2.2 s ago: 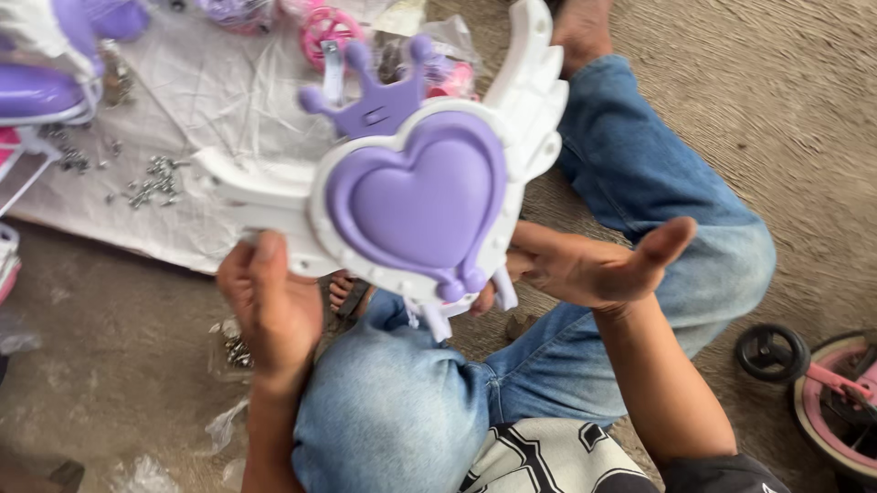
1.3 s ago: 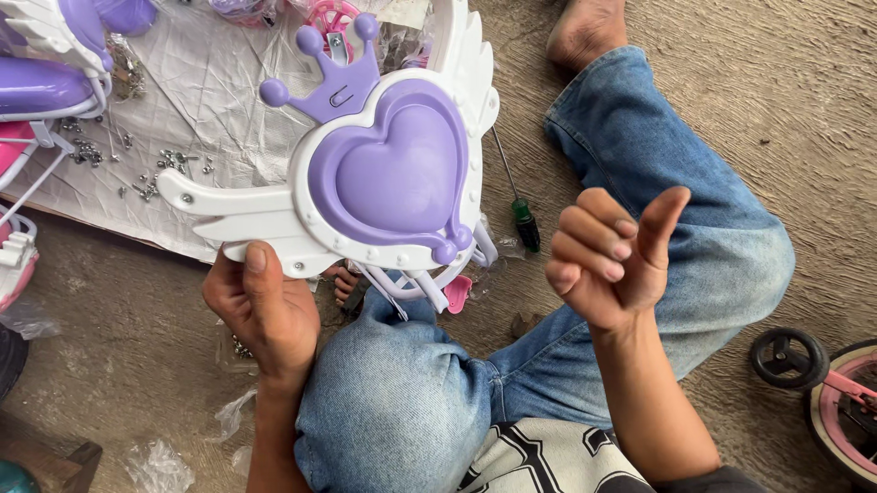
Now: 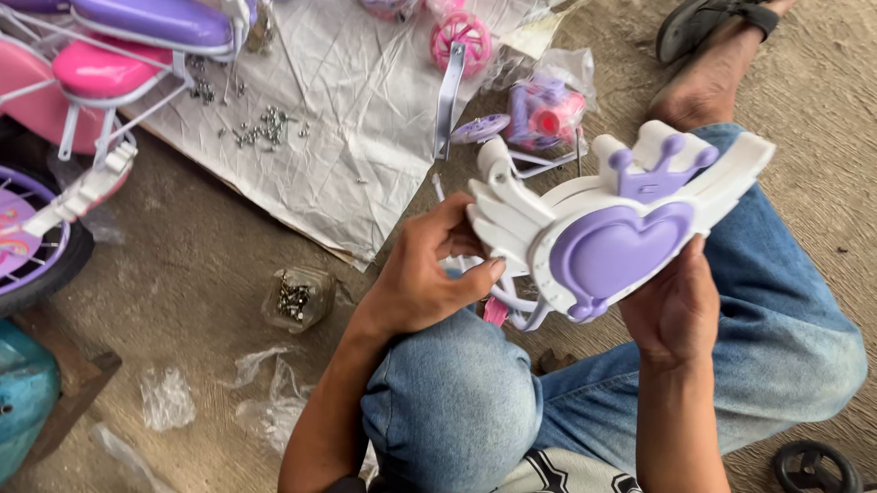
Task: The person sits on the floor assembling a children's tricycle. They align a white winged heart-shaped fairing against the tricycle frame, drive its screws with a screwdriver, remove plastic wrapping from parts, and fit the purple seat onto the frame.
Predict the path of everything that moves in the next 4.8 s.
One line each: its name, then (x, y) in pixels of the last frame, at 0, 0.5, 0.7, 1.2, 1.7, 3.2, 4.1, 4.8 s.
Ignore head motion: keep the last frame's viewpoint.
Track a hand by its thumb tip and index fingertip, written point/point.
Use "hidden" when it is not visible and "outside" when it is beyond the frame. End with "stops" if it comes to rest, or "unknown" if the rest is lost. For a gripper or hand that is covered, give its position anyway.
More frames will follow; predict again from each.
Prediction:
white winged fairing with purple heart and attached rack frame: (617, 249) (625, 246) (604, 245) (583, 240) (559, 211) (673, 199) (671, 187) (668, 198)
left hand: (494, 267)/(499, 225) (496, 253)/(500, 223) (476, 241)/(481, 211) (458, 228)/(472, 198) (488, 220)/(500, 198) (648, 248)/(645, 182) (639, 226)/(639, 159) (612, 229)/(647, 121)
right hand: (700, 242)/(665, 205) (708, 238)/(669, 203) (720, 248)/(678, 206) (702, 251)/(659, 212) (668, 241)/(634, 209) (631, 217)/(611, 206) (642, 217)/(607, 195) (635, 214)/(602, 196)

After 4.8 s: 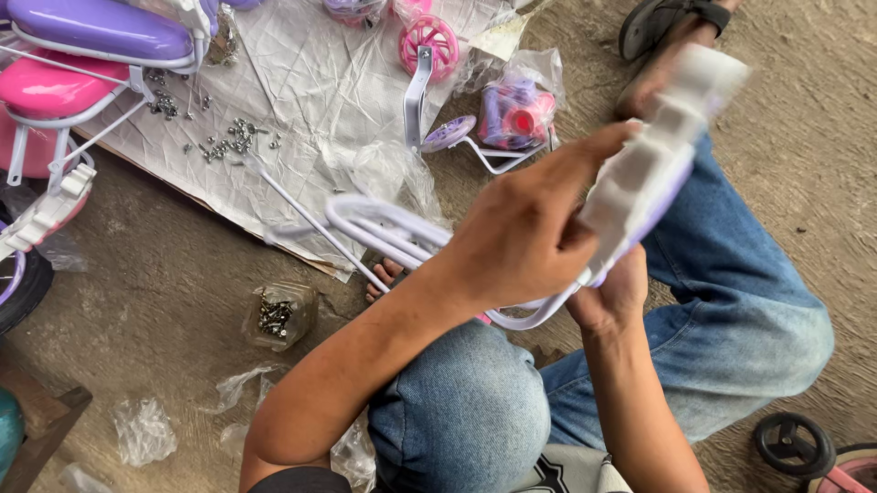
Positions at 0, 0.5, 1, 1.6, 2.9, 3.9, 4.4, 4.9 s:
white winged fairing with purple heart and attached rack frame: (644, 192) (634, 189) (612, 178) (581, 223) (382, 262) (375, 208) (393, 218) (388, 236)
left hand: (594, 226)/(623, 119) (583, 260)/(606, 121) (569, 233)/(560, 125) (426, 227)/(479, 171) (338, 283)/(370, 256) (315, 206)/(359, 226) (215, 117)/(186, 113) (237, 111)/(229, 117)
right hand: (613, 208)/(580, 193) (614, 210)/(579, 191) (616, 197)/(576, 171) (712, 177)/(681, 178) (417, 170)/(424, 182) (428, 211)/(420, 161) (436, 191)/(426, 166) (434, 212)/(424, 183)

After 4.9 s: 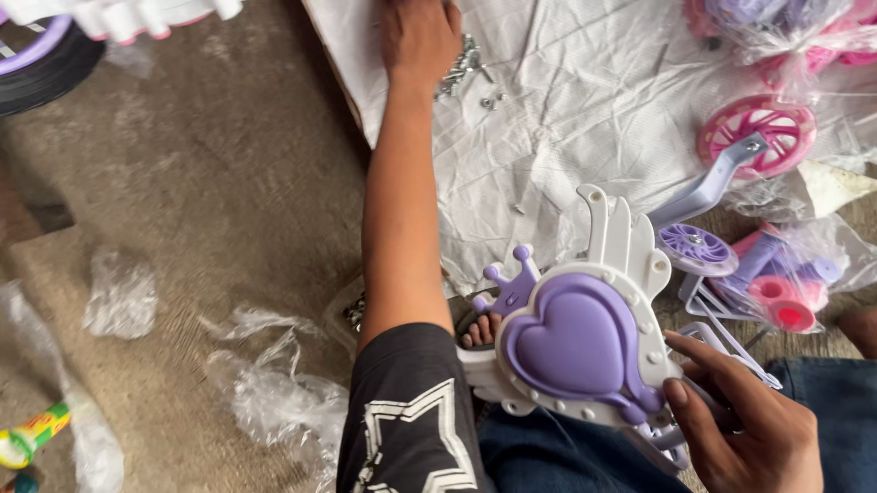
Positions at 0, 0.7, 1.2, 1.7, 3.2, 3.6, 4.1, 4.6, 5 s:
white winged fairing with purple heart and attached rack frame: (573, 342) (575, 343) (579, 370) (558, 355) (573, 417) (572, 418) (567, 418) stops
left hand: (453, 1)/outside (414, 41)/(402, 25) unknown
right hand: (667, 383)/(675, 336) (673, 390)/(679, 341) (683, 405)/(691, 360) (664, 403)/(666, 355) (674, 440)/(668, 396) (671, 443)/(665, 399) stops

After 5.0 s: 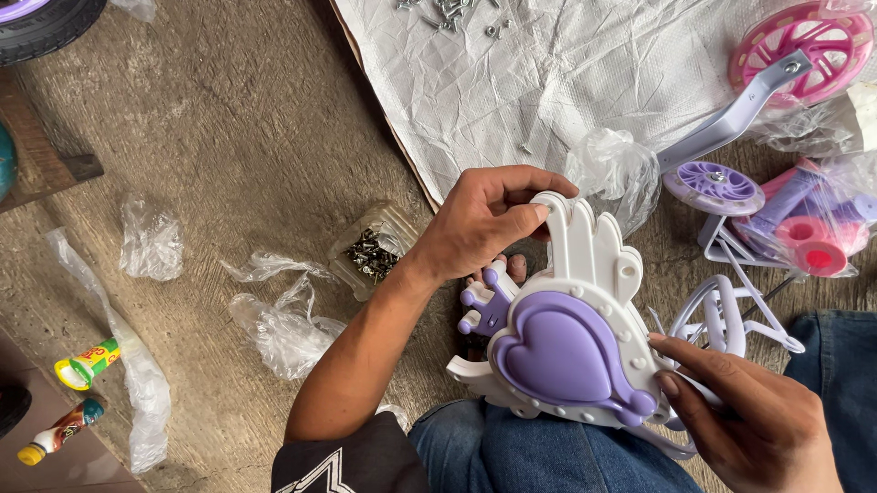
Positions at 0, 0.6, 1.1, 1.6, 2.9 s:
white winged fairing with purple heart and attached rack frame: (559, 351) (559, 352) (560, 351) (564, 352) (554, 309)
left hand: (541, 210)/(569, 192) (545, 208)/(568, 197) (539, 203)/(573, 195) (554, 209)/(576, 190) (547, 172)/(569, 161)
right hand: (666, 386)/(662, 342) (666, 388)/(661, 343) (669, 386)/(666, 341) (670, 383)/(668, 338) (657, 342)/(654, 291)

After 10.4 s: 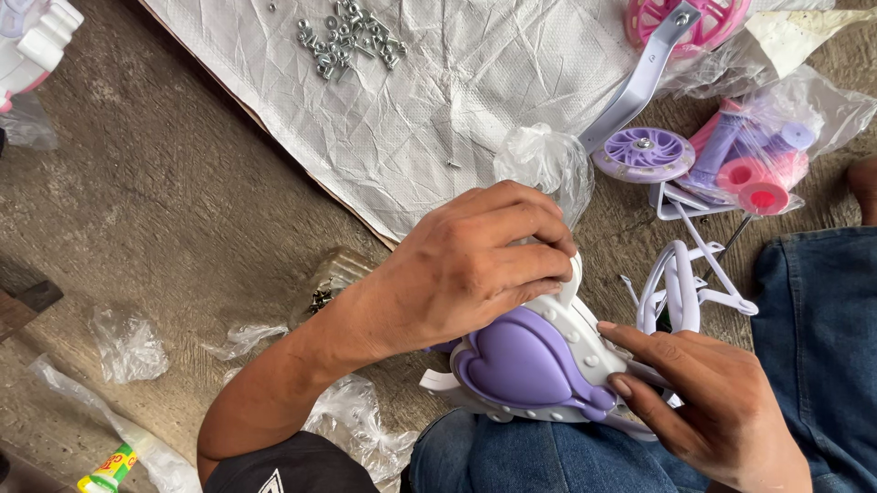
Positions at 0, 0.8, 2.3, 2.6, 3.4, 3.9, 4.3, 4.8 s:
white winged fairing with purple heart and attached rack frame: (521, 359) (518, 358) (525, 359) (543, 392) (699, 425) (800, 441) (768, 396) (699, 385)
green-handled screwdriver: (721, 253) (721, 253) (721, 253) (721, 253) (721, 253) (736, 271) (748, 285) (769, 447)
left hand: (558, 289)/(565, 274) (556, 296)/(570, 270) (562, 282)/(567, 261) (587, 310)/(586, 283) (623, 344)/(597, 295) (678, 439)/(654, 372) (717, 406)/(705, 347) (661, 391)/(658, 338)
right hand: (614, 386)/(611, 327) (606, 387)/(602, 326) (621, 389)/(616, 327) (649, 414)/(645, 349) (834, 360)/(844, 305) (651, 308)/(674, 277) (729, 323)/(731, 321) outside

